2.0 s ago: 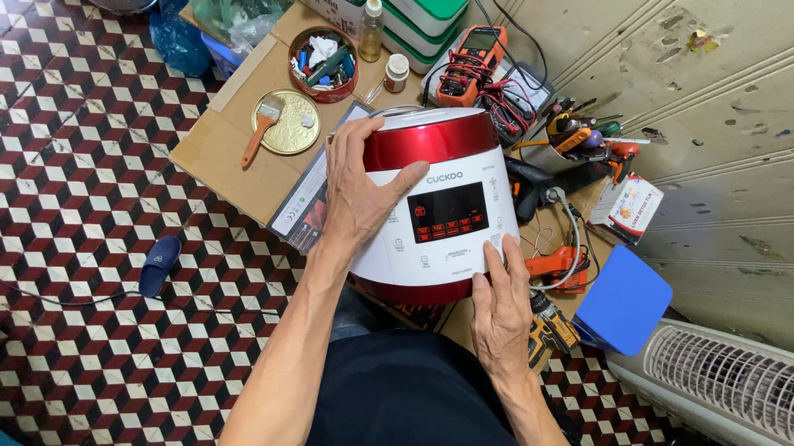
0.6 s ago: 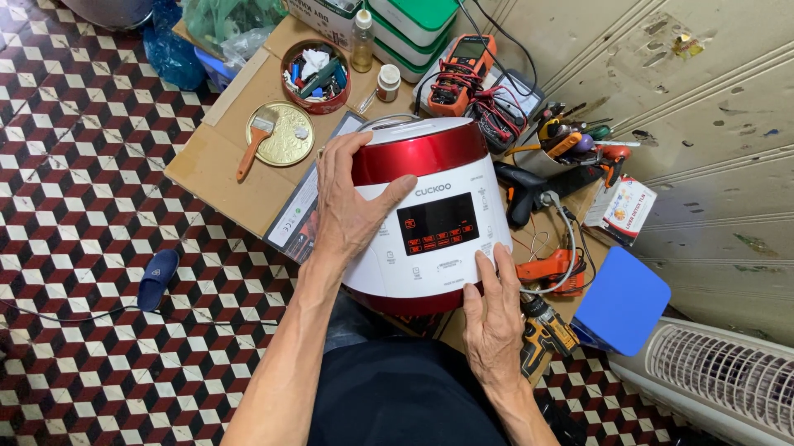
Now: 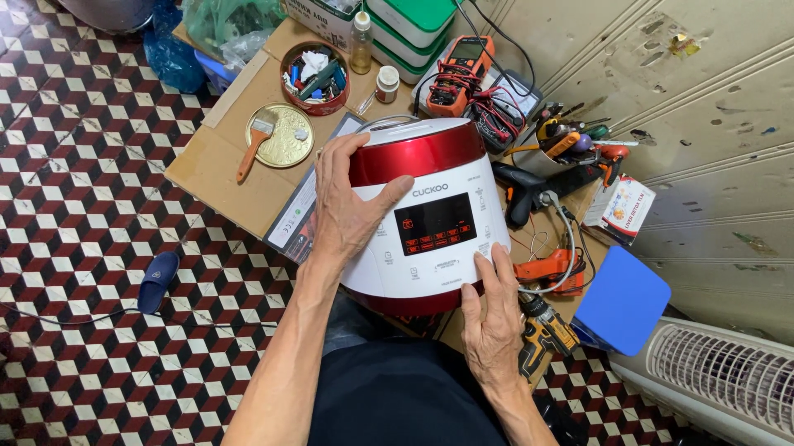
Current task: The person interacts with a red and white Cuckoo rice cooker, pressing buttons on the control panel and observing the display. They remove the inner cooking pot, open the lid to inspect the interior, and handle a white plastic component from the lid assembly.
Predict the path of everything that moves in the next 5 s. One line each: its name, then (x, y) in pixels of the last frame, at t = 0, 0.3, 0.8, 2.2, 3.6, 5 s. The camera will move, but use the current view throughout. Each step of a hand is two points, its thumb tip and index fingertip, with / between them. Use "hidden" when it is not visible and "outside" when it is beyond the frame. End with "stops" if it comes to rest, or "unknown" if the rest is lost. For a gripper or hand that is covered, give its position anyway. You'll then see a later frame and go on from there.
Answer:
right hand: (466, 289)/(480, 256) (466, 288)/(483, 260) (467, 288)/(487, 263) (435, 304)/(439, 279) (429, 300)/(420, 268) (485, 257)/(503, 211)

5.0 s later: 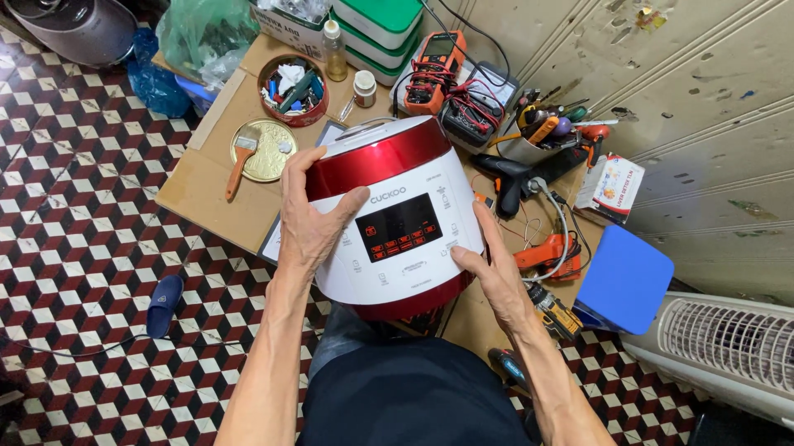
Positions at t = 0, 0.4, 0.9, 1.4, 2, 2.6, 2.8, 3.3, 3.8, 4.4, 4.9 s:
left hand: (367, 196)/(321, 151) (368, 197)/(320, 153) (368, 197)/(322, 153) (368, 197)/(320, 154) (345, 179)/(332, 152) (334, 174)/(331, 150) (335, 174)/(332, 150) (335, 173)/(333, 149) (324, 171)/(331, 150) (316, 165)/(334, 148) (319, 166)/(335, 149)

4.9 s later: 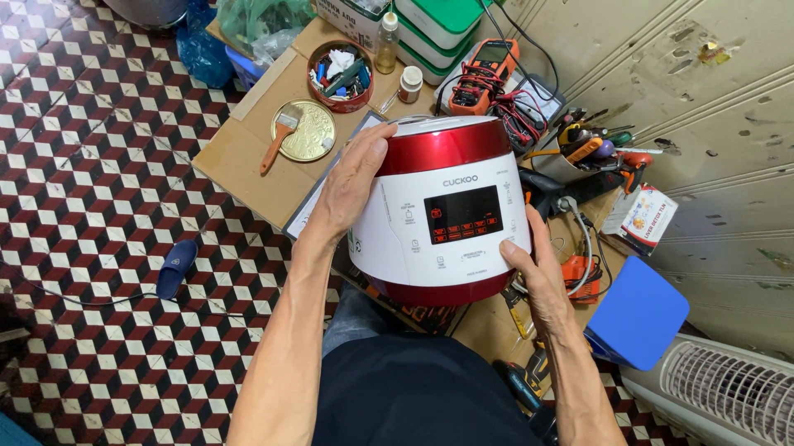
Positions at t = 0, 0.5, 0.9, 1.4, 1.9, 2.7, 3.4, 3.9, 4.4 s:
left hand: (379, 144)/(392, 131) (384, 148)/(394, 130) (389, 152)/(394, 128) (395, 157)/(394, 128) (397, 159)/(395, 128) (402, 162)/(397, 129) stops

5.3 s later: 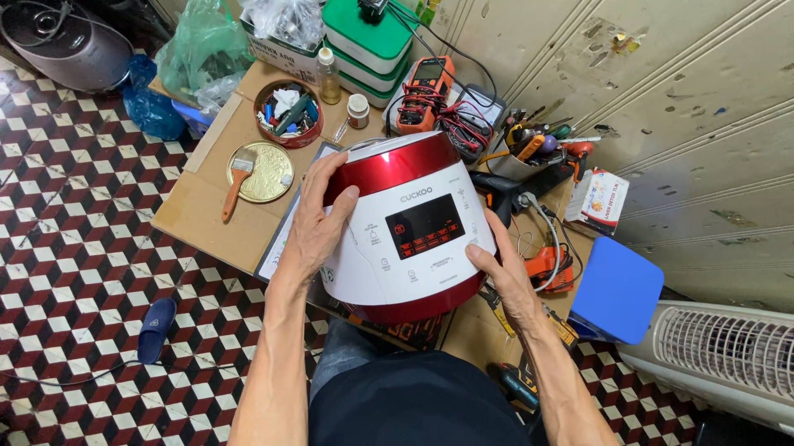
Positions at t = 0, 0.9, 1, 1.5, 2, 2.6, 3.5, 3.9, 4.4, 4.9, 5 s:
left hand: (355, 192)/(346, 159) (350, 194)/(335, 165) stops
right hand: (473, 252)/(486, 213) (465, 255)/(482, 217) (464, 256)/(482, 217) (470, 251)/(478, 214) (465, 257)/(477, 215) (463, 258)/(477, 216) (469, 234)/(478, 215) stops

